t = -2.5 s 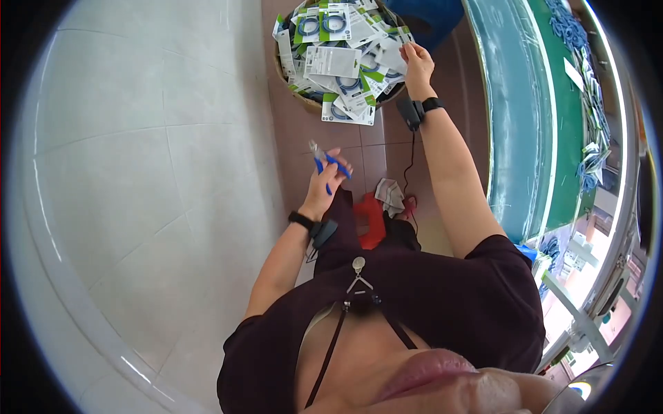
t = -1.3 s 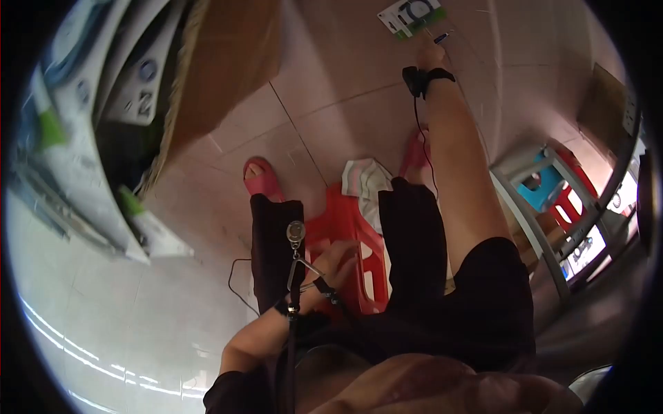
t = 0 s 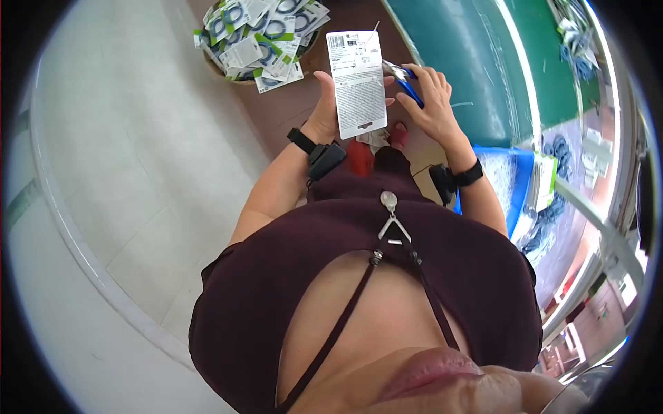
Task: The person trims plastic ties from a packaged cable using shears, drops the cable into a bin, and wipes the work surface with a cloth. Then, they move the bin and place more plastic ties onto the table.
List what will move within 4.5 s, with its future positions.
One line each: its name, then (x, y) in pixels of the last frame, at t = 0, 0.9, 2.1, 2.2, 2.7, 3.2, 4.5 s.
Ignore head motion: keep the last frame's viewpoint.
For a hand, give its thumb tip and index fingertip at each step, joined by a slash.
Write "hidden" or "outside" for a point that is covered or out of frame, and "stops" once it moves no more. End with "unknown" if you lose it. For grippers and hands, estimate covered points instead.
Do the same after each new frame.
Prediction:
blue-handled cutters: (404, 80) (492, 175) (488, 191) (488, 193) (482, 189) (490, 195) hidden
blue cable on a green and white card: (356, 83) (486, 167) (495, 176) (494, 176) (485, 182) (498, 183) (492, 183)
left hand: (318, 69)/(381, 61) (508, 157)/(494, 173) (518, 178)/(505, 182) (517, 178)/(504, 181) (511, 180)/(495, 187) (519, 190)/(513, 183) (516, 178)/(502, 189)
right hand: (409, 94)/(418, 64) (487, 174)/(492, 175) (489, 192)/(487, 189) (490, 194)/(487, 191) (483, 194)/(472, 188) (492, 200)/(483, 193) (480, 191)/(471, 192)

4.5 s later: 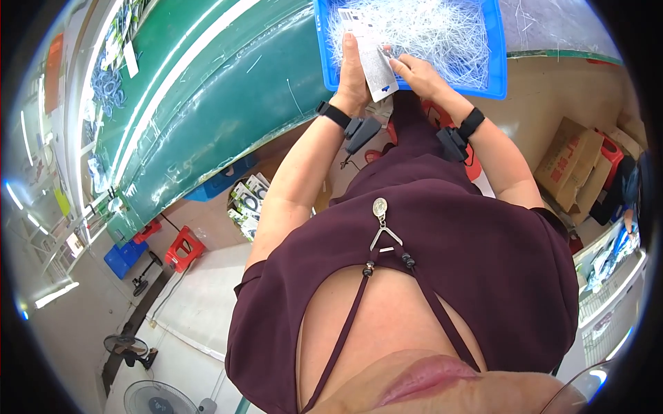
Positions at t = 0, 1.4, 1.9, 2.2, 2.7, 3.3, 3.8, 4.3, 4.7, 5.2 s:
blue-handled cutters: hidden (324, 184) (330, 170) (336, 168) (251, 176) (242, 185) (238, 193) (248, 204) (266, 220) (236, 183)
blue cable on a green and white card: (371, 54) (283, 226) (279, 222) stops
blue cable on a green and white card: hidden (249, 214) (249, 214) (249, 214) (247, 199) (241, 209) (234, 216) (237, 220) (244, 232) (262, 218)
blue cable on a green and white card: hidden (300, 223) (286, 229) (282, 227) hidden hidden hidden hidden hidden hidden
left hand: (342, 33)/(378, 32) (293, 239)/(289, 248) (289, 232)/(291, 224) (278, 233)/(280, 225) (281, 232)/(284, 222) (300, 238)/(303, 233) (289, 250)/(290, 259) (277, 242)/(272, 248) (246, 230)/(247, 224) (264, 237)/(262, 232)
right hand: (392, 62)/(399, 66) (312, 182)/(324, 184) (319, 168)/(332, 170) (325, 166)/(337, 168) (246, 176)/(247, 176) (240, 189)/(240, 185) (240, 197)/(236, 194) (250, 207)/(245, 207) (268, 218)/(262, 221) (238, 183)/(233, 181)

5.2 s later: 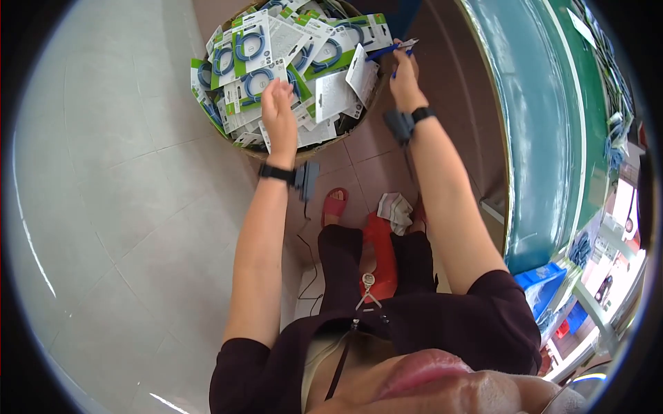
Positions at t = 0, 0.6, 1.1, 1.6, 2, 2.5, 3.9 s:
blue-handled cutters: (394, 49) (438, 29) (383, 28) (382, 45) (422, 140) (361, 227) (377, 231)
blue cable on a green and white card: (334, 95) (335, 102) (347, 111) stops
blue cable on a green and white card: (364, 33) (400, 7) (377, 12) (376, 31) hidden hidden hidden
white towel: (395, 211) (395, 211) (395, 211) (395, 211) (395, 211) (395, 211) (438, 218)
left hand: (286, 90)/(290, 81) (323, 123)/(296, 101) (282, 199)/(266, 184) (210, 130)/(195, 127) (235, 133)/(228, 128) (368, 236)/(369, 229) (386, 238)/(389, 226)
right hand: (395, 54)/(395, 44) (428, 35)/(429, 20) (381, 35)/(385, 25) (378, 51)/(379, 43) (423, 138)/(426, 129) (396, 237)/(400, 231) (445, 243)/(444, 236)

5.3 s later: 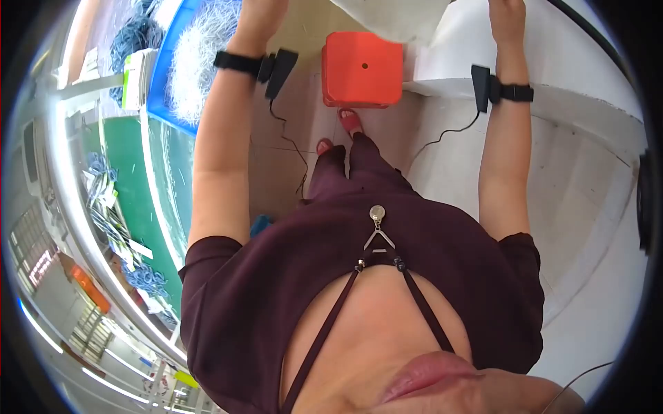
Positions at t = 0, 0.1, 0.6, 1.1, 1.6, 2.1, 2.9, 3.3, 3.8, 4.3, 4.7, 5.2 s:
blue-handled cutters: hidden hidden (342, 114) (330, 124) (298, 125) (353, 73) (388, 154) (396, 140) (285, 219) (186, 207) (166, 140) (169, 130)
white towel: (394, 14) (378, 13) (375, 67) (367, 72) (380, 74) (390, 77) (413, 150) (411, 133) (395, 135) stops
red plastic stool: (363, 69) (363, 69) (363, 69) (363, 69) (363, 69) (389, 84) (408, 151) (402, 131) (386, 119) stops
blue tray of plastic tie scraps: (192, 67) (192, 67) (192, 67) (192, 67) (192, 67) (192, 67) (192, 67) (192, 67) (192, 67) (192, 67) (216, 48) (226, 47)
white plastic tie: hidden hidden hidden hidden hidden hidden hidden hidden (206, 174) (203, 185) outside outside
left hand: outside (296, 6)/outside (340, 113)/(343, 108) (322, 123)/(328, 120) (298, 131)/(299, 132) (353, 79)/(353, 74) (382, 161)/(386, 147) (390, 148)/(393, 140) (289, 228)/(294, 217) (193, 211)/(192, 196) (168, 144)/(172, 134) (172, 128)/(173, 120)
right hand: outside (490, 12)/(482, 0) (421, 102)/(414, 104) (403, 88)/(427, 88) (428, 96)/(432, 96) (422, 86)/(425, 88) (448, 177)/(446, 182) (454, 169)/(470, 170) (230, 163)/(230, 158) (218, 173)/(215, 169) outside outside

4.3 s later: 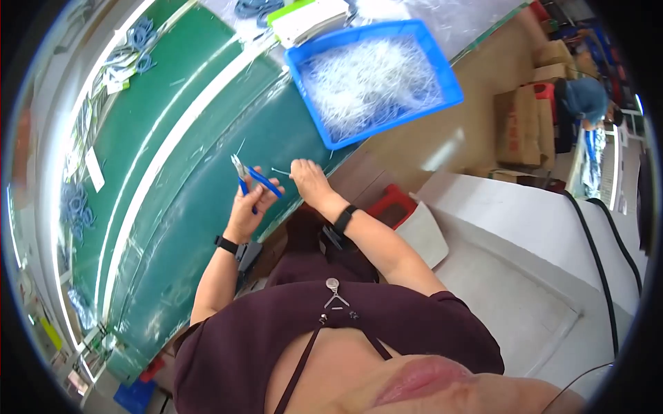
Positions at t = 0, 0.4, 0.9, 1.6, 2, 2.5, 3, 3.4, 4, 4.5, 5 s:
blue-handled cutters: (250, 178) (289, 103) (300, 99) (424, 1) outside outside (479, 15) (422, 86) (409, 90) (394, 67) outside
blue tray of plastic tie scraps: (371, 83) (380, 77) (381, 74) (479, 20) outside outside outside stops
white plastic tie: (282, 172) (469, 63) (449, 64) (524, 27) (532, 23) (524, 25) hidden hidden hidden hidden hidden
left hand: (261, 189)/(263, 173) (294, 110)/(297, 104) (307, 101)/(306, 94) (435, 6)/outside outside outside (489, 20)/(478, 15) (433, 86)/(414, 81) (419, 90)/(402, 87) (394, 69)/(386, 64) (392, 16)/(391, 13)
right hand: (297, 173)/(300, 167) (465, 73)/(461, 74) (443, 67)/(439, 70) (520, 33)/(516, 32) (527, 25)/(524, 23) (523, 27)/(520, 24) (501, 27)/(496, 27) (416, 39)/(411, 38) (413, 72)/(401, 72) (402, 42)/(394, 39) (398, 0)/(394, 5)

